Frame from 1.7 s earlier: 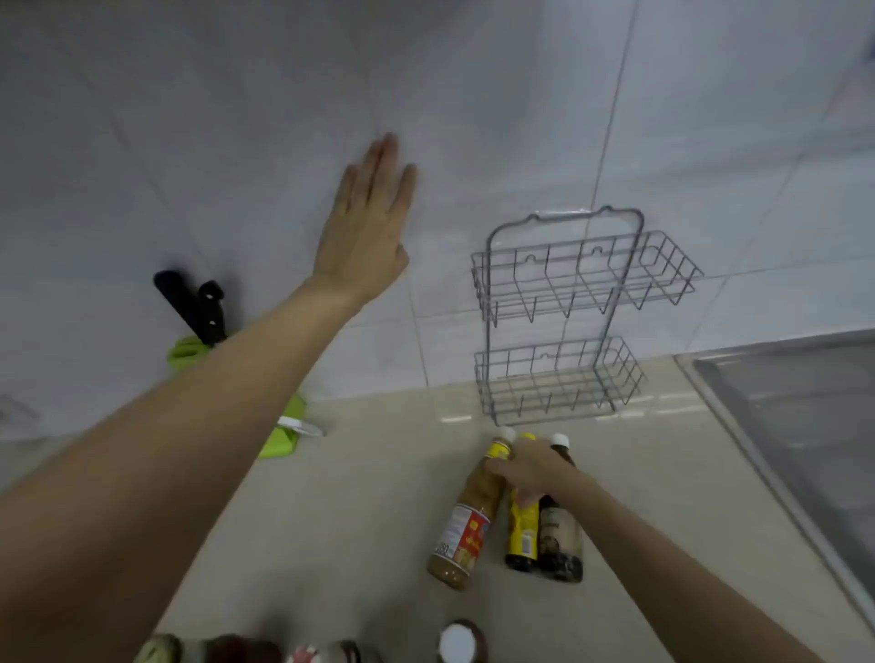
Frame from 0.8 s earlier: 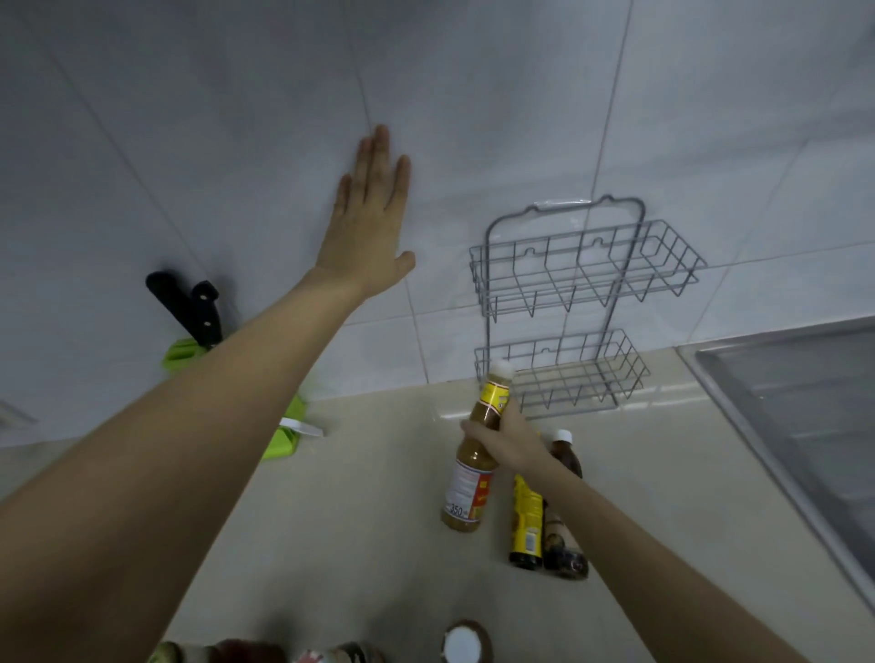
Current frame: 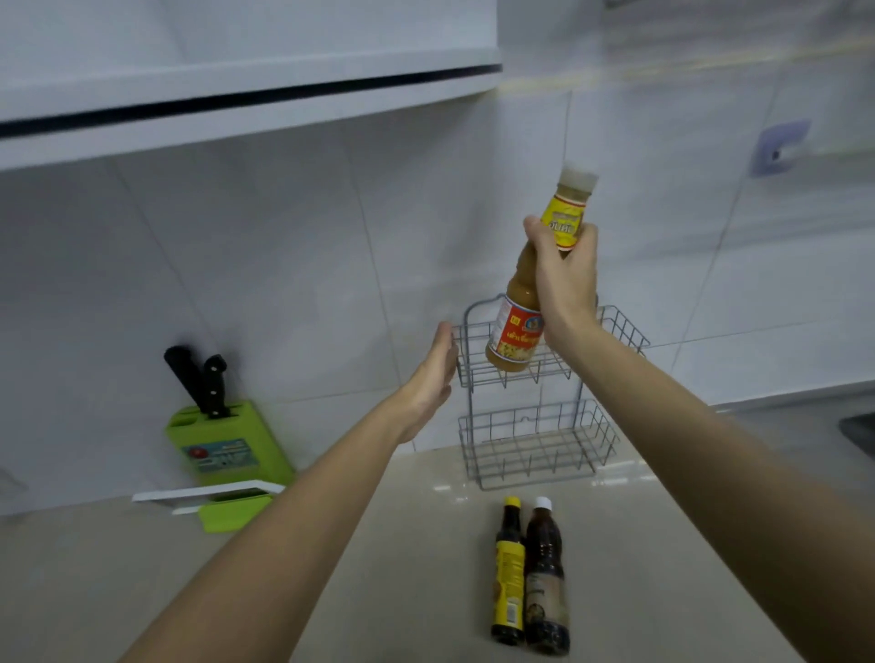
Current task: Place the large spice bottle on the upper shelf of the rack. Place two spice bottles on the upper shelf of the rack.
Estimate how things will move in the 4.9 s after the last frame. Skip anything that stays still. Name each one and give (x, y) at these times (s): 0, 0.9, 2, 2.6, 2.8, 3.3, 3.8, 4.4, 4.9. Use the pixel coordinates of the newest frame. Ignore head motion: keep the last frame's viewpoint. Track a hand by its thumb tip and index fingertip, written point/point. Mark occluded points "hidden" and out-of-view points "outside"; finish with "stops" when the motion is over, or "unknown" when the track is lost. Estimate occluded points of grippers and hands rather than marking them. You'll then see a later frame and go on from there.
large tan sauce bottle: (536, 278) (476, 314) stops
yellow-capped Maggi sauce bottle: (509, 574) (509, 574) (509, 574) (509, 574) (509, 574) (510, 583) (511, 581) (483, 332) (521, 306)
white-capped dark fish sauce bottle: (545, 580) (545, 580) (545, 580) (547, 580) (551, 581) (574, 586) (570, 569) (557, 306) (564, 302)
left hand: (448, 321)/(460, 338) (443, 323)/(466, 334) (444, 458)/(435, 451) (464, 531)/(451, 532) (484, 525)/(469, 535) (528, 533)/(512, 517) (515, 505)/(510, 503) (509, 252)/(497, 249) (542, 256)/(526, 249)
right hand: (526, 224)/(544, 232) (455, 297)/(473, 288) (525, 551)/(537, 547) (530, 535)/(555, 524) (521, 516)/(555, 512) (548, 508)/(553, 511) (542, 487)/(550, 484) (569, 224)/(585, 218) (575, 241)/(589, 231)

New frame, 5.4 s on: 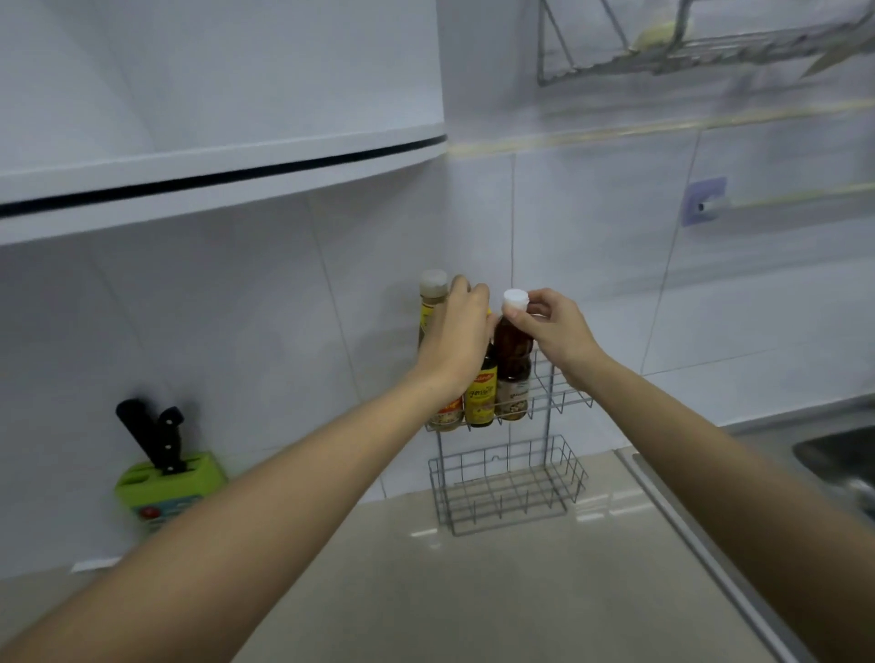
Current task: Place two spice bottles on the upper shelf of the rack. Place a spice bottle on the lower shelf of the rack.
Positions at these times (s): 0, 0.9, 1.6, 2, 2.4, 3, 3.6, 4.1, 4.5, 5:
gold-capped red sauce bottle: outside outside outside outside outside outside outside outside (267, 640) (493, 485)
left hand: (495, 311)/(484, 311) outside outside outside outside outside outside outside (299, 616)/(279, 572) (403, 543)/(403, 536)
right hand: (506, 309)/(513, 302) outside outside outside outside outside outside outside (227, 619)/(285, 560) (519, 445)/(531, 440)

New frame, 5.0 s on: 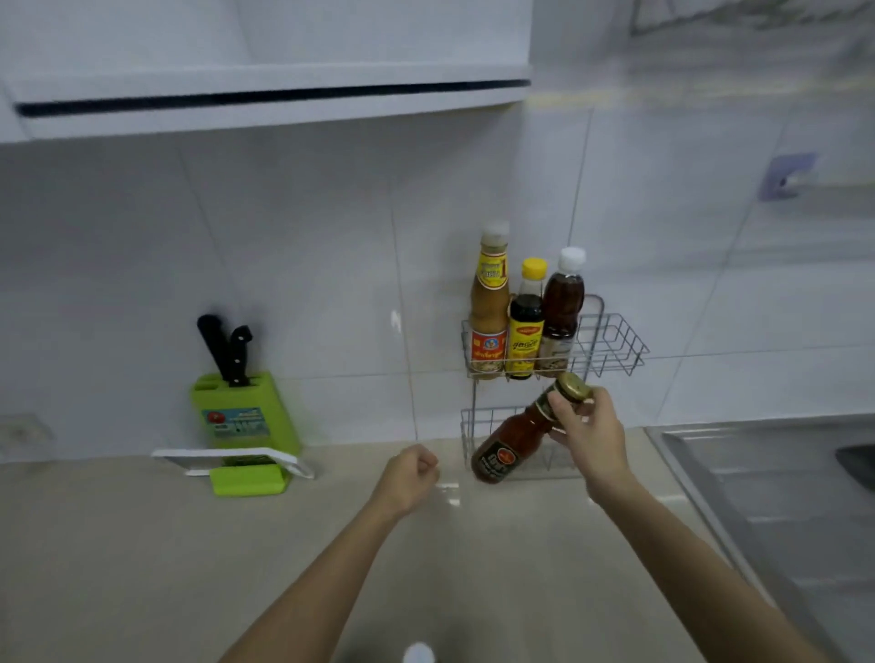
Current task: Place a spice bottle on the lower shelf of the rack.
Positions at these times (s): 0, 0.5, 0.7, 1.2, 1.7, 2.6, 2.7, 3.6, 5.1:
gold-capped red sauce bottle: (526, 429) (515, 409) (513, 412) (482, 419) stops
dark sauce bottle with red-and-white cap: outside outside outside outside outside outside outside outside (461, 464)
left hand: (436, 471)/(435, 466) (466, 471)/(462, 455) (474, 472)/(476, 452) (482, 466)/(484, 445) (485, 467)/(483, 442) (467, 461)/(461, 446) (445, 477)/(448, 465) outside (454, 461)/(459, 449)
right hand: (557, 395)/(569, 393) (538, 405)/(548, 396) (523, 408)/(533, 393) (482, 406)/(482, 396) (494, 407)/(482, 391) (508, 428)/(508, 407) (509, 439)/(506, 428) outside/(292, 660) (486, 401)/(495, 405)

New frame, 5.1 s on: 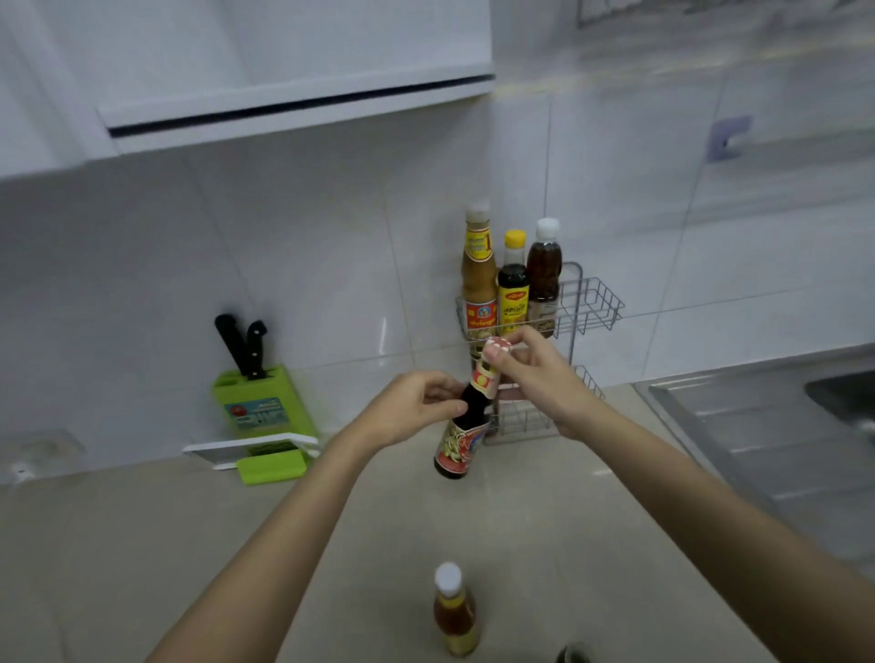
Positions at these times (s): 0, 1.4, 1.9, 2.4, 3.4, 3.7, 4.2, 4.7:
dark sauce bottle with red-and-white cap: (469, 413) (514, 393) stops
white-capped chili sauce bottle with yellow label: (455, 611) (455, 611) (455, 611) (455, 611) (457, 610) (457, 599) stops
left hand: (463, 408)/(465, 399) (470, 425)/(482, 407) (478, 423)/(482, 415) (444, 493)/(453, 482) (471, 621)/(458, 582) (474, 607)/(458, 567) (467, 605)/(447, 563) (470, 613)/(459, 566)
right hand: (485, 351)/(493, 355) (508, 368)/(511, 364) (506, 373)/(510, 366) (511, 436)/(509, 419) (435, 577)/(455, 544) (427, 551)/(452, 526) (430, 553)/(436, 536) (430, 562)/(447, 532)

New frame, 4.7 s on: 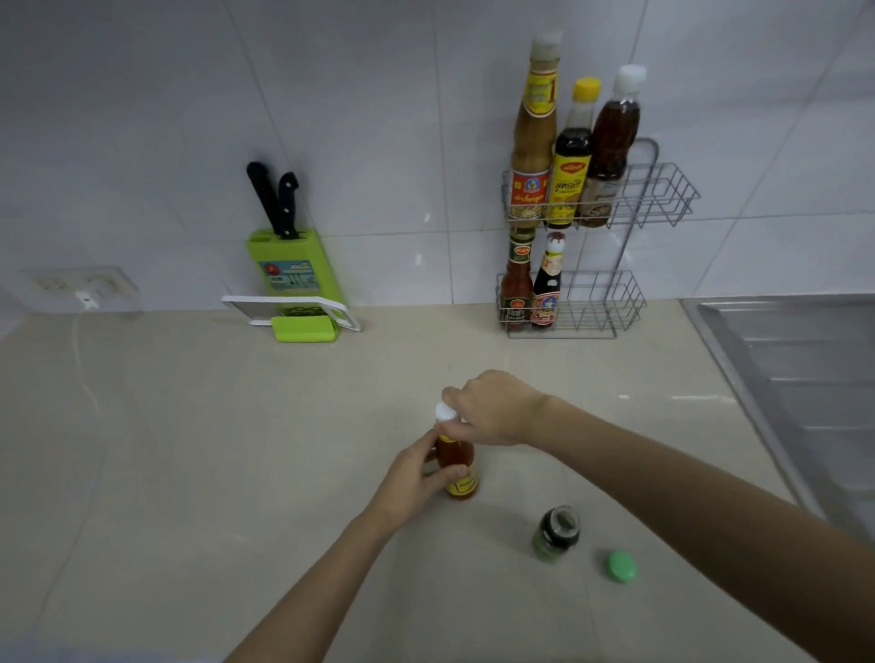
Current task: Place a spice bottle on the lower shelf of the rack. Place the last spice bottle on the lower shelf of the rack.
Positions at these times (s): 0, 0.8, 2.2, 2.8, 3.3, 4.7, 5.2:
white-capped chili sauce bottle with yellow label: (455, 455) (555, 361) (575, 288) stops
small dark bottle with green label: (555, 533) (555, 533) (555, 533) (555, 533) (556, 529) (581, 491) (583, 452)
green bottle cap: (621, 566) (621, 566) (621, 566) (621, 566) (621, 567) (613, 450) (637, 372)
left hand: (468, 468)/(464, 430) (561, 356)/(567, 341) (514, 284)/(500, 298) (508, 454)/(528, 441) (566, 563)/(568, 520) (599, 515)/(581, 480) (603, 464)/(580, 449)
right hand: (437, 419)/(458, 398) (560, 294)/(565, 300) (574, 260)/(583, 259) (602, 460)/(605, 463) (607, 580)/(611, 546) (598, 455)/(606, 438) (593, 417)/(608, 412)

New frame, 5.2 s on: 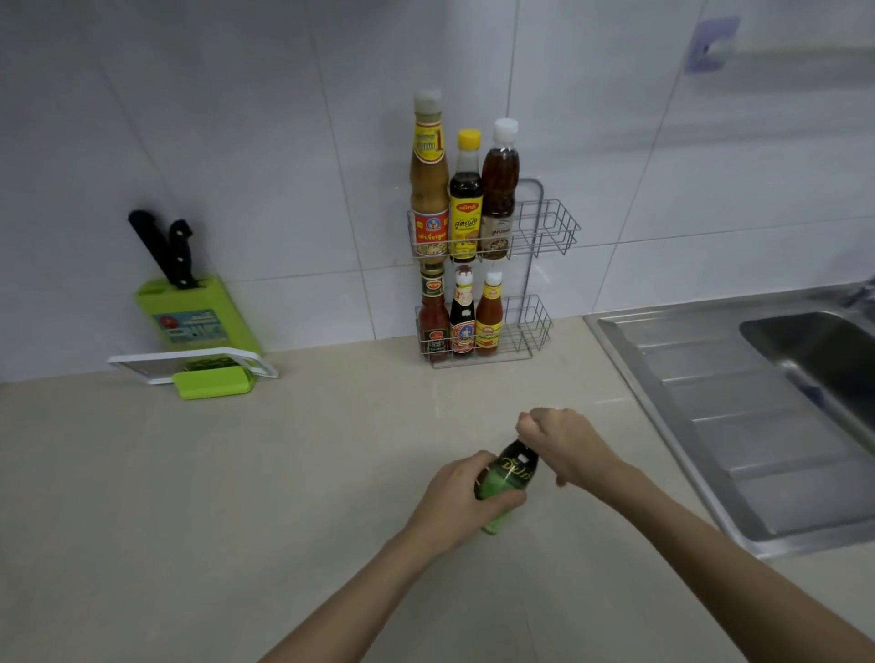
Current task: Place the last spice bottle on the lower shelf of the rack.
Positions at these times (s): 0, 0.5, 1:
small dark bottle with green label: (505, 478) (528, 352) (527, 303)
green bottle cap: (545, 391) (556, 331) (539, 284)
left hand: (522, 488)/(502, 476) (451, 379)/(458, 382) (405, 344)/(411, 352)
right hand: (510, 442)/(524, 435) (544, 333)/(546, 341) (530, 296)/(537, 290)

